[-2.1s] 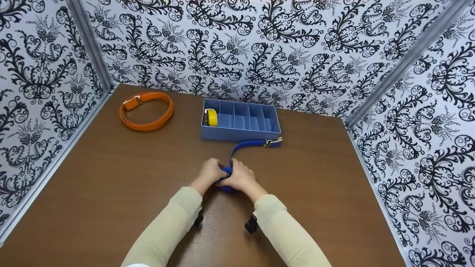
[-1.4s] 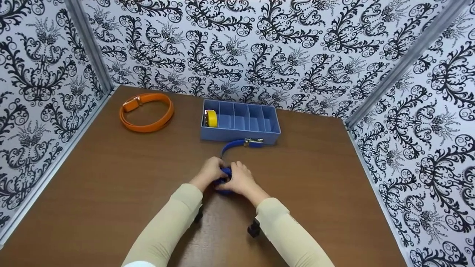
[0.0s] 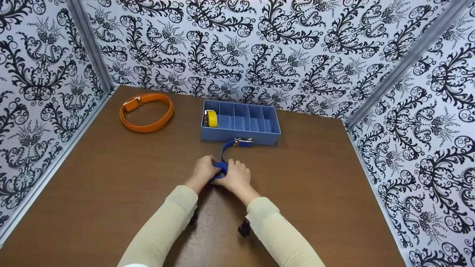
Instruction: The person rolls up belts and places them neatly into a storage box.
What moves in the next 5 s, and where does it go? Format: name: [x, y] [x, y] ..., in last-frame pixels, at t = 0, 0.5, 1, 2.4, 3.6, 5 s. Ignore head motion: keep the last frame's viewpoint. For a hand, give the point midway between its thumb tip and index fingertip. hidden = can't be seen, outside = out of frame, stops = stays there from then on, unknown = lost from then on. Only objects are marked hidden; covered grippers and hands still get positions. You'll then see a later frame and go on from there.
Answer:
blue belt: [221, 168] [222, 170] [227, 173] [223, 167] [225, 165] [231, 159]
right hand: [221, 174] [223, 177] [223, 175] [225, 174] [225, 169] [229, 160]

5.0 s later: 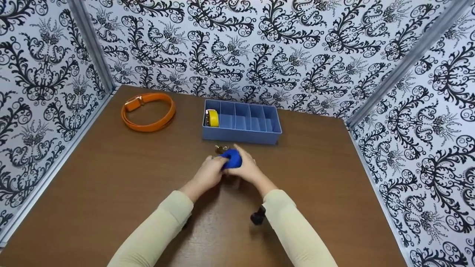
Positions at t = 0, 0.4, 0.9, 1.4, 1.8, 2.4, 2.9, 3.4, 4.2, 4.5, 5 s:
blue belt: [232, 158] [231, 147] [228, 148] [221, 147] [225, 141] [226, 127] [229, 111] [228, 110] [228, 115] stops
left hand: [228, 168] [228, 158] [226, 157] [224, 152] [224, 149] [225, 133] [228, 118] [228, 116] [232, 127] [232, 127] [223, 116]
right hand: [230, 159] [237, 151] [232, 154] [227, 159] [227, 159] [262, 165] [262, 173] stops

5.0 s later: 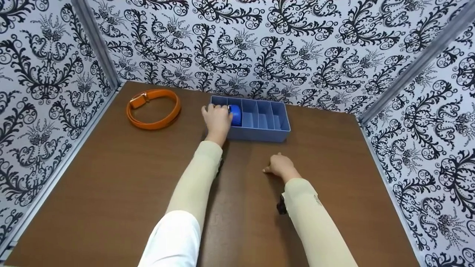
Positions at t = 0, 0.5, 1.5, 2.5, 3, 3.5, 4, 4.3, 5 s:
orange belt: [154, 109] [154, 109] [157, 118] [177, 139] [189, 147] [209, 153] [226, 155] [233, 156] [238, 160]
left hand: [230, 113] [201, 115] [174, 137] [190, 163] [207, 174] [230, 181] [247, 184] [253, 184] [225, 173]
right hand: [269, 172] [270, 173] [270, 168] [270, 165] [270, 165] [270, 165] [263, 156] [262, 159] [269, 161]

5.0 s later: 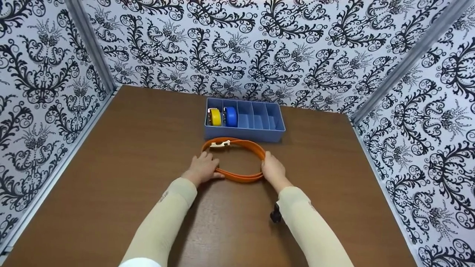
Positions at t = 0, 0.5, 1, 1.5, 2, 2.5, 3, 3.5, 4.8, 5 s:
orange belt: [235, 160] [237, 159] [240, 161] [243, 164] [247, 166] [247, 166] [248, 162] [248, 163] [246, 172] [249, 173]
left hand: [222, 173] [222, 173] [223, 172] [222, 171] [223, 171] [223, 171] [223, 170] [218, 177] [185, 172] [192, 172]
right hand: [265, 160] [275, 157] [282, 160] [283, 162] [293, 164] [286, 167] [243, 179] [243, 182] [297, 177] [290, 180]

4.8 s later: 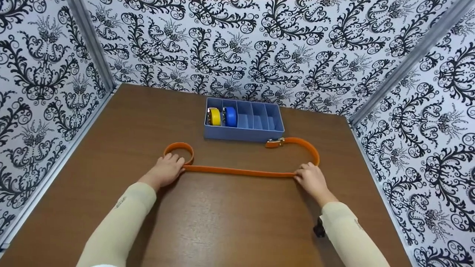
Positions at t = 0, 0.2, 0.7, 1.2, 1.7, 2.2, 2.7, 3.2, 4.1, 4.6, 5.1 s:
orange belt: [245, 172] [248, 173] [283, 174] [290, 182] [296, 183] [295, 182] [299, 185] stops
left hand: [185, 171] [191, 171] [225, 178] [235, 180] [224, 178] [223, 175] [229, 173] [225, 176] [222, 173] [223, 173] [213, 158]
right hand: [295, 178] [288, 180] [259, 175] [243, 182] [255, 184] [254, 175] [230, 175] [228, 173] [227, 174] [223, 178] [223, 183]

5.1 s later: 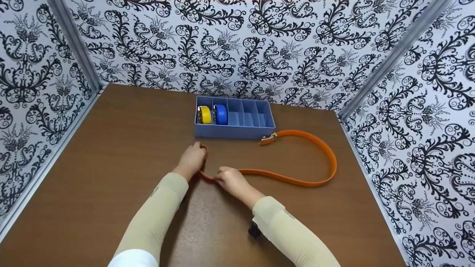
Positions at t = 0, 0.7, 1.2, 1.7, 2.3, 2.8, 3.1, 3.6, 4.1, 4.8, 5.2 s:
orange belt: [291, 180] [299, 171] [301, 170] [298, 166] [299, 166] [299, 165] [300, 166] [301, 170] [302, 172] [302, 178] [302, 179]
left hand: [205, 156] [210, 165] [216, 172] [219, 177] [225, 177] [226, 171] [220, 162] [222, 163] [227, 163] [220, 166] [222, 167]
right hand: [216, 181] [236, 171] [234, 165] [231, 161] [232, 167] [229, 172] [226, 169] [226, 172] [224, 173] [222, 172] [233, 170]

